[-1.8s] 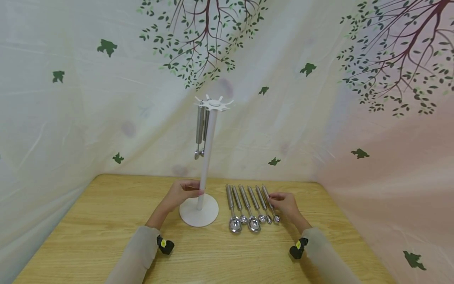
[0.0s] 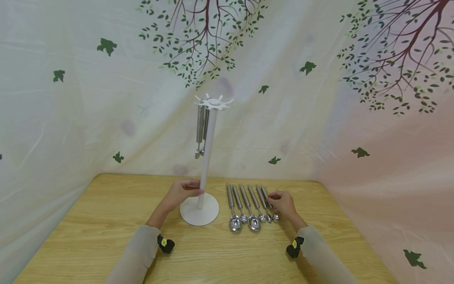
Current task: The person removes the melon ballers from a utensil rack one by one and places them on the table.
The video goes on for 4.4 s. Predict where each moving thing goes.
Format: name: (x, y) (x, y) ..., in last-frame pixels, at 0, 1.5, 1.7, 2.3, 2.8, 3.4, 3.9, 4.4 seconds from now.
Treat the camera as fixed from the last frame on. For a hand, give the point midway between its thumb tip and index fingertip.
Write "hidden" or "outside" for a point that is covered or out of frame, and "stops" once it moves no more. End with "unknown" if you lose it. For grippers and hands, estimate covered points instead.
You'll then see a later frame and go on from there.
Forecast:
round steel melon baller: (205, 132) (205, 132) (205, 132) (205, 132) (205, 132) (215, 134) (218, 133) (215, 129)
right hand: (269, 198) (259, 170) (250, 156) (220, 133) (211, 130) (214, 133) (219, 134) (216, 130)

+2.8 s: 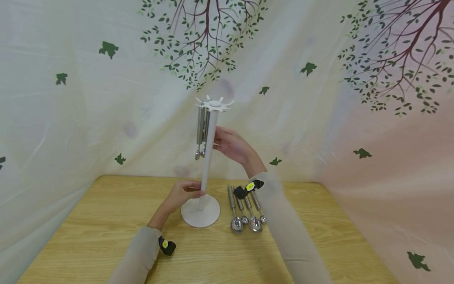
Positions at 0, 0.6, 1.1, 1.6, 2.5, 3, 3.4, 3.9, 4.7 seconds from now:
round steel melon baller: (206, 133) (216, 135) (219, 134) (216, 131) (215, 124) (218, 125) (225, 131) (241, 144) (267, 168)
right hand: (212, 131) (214, 135) (220, 135) (216, 131) (215, 125) (217, 125) (226, 132) (242, 146) (268, 169)

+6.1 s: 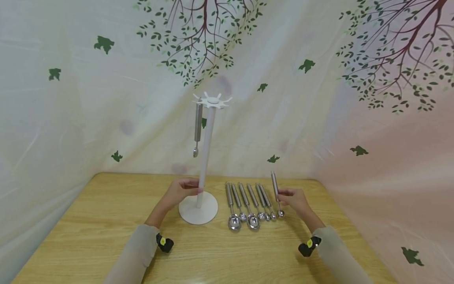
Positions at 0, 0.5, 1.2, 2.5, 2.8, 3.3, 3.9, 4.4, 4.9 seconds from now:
round steel melon baller: (276, 193) (276, 199) (274, 200) stops
right hand: (277, 194) (277, 197) (275, 199) (275, 201) (275, 200) (275, 200) (274, 198) (266, 186) (238, 167)

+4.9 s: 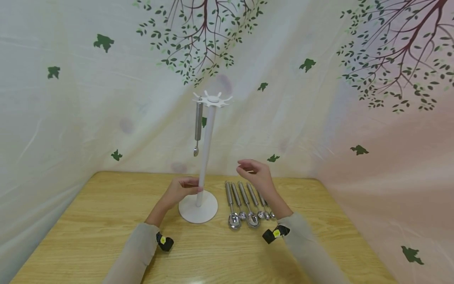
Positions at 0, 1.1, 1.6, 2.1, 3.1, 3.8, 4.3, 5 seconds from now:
right hand: (238, 166) (193, 147) (193, 130) (190, 128) (192, 130) (192, 129) (192, 128) (190, 125)

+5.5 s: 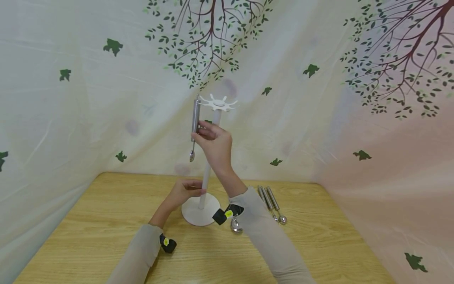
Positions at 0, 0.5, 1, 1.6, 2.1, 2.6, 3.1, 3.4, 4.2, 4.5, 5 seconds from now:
narrow oval steel melon baller: (194, 129) (193, 132) (193, 143) (209, 161) (228, 173) (248, 178) (274, 183) (281, 184) (288, 187) (287, 191) (285, 197)
right hand: (195, 128) (194, 131) (194, 143) (210, 161) (228, 172) (248, 177) (275, 182) (282, 183) (289, 185) (288, 187) (286, 193)

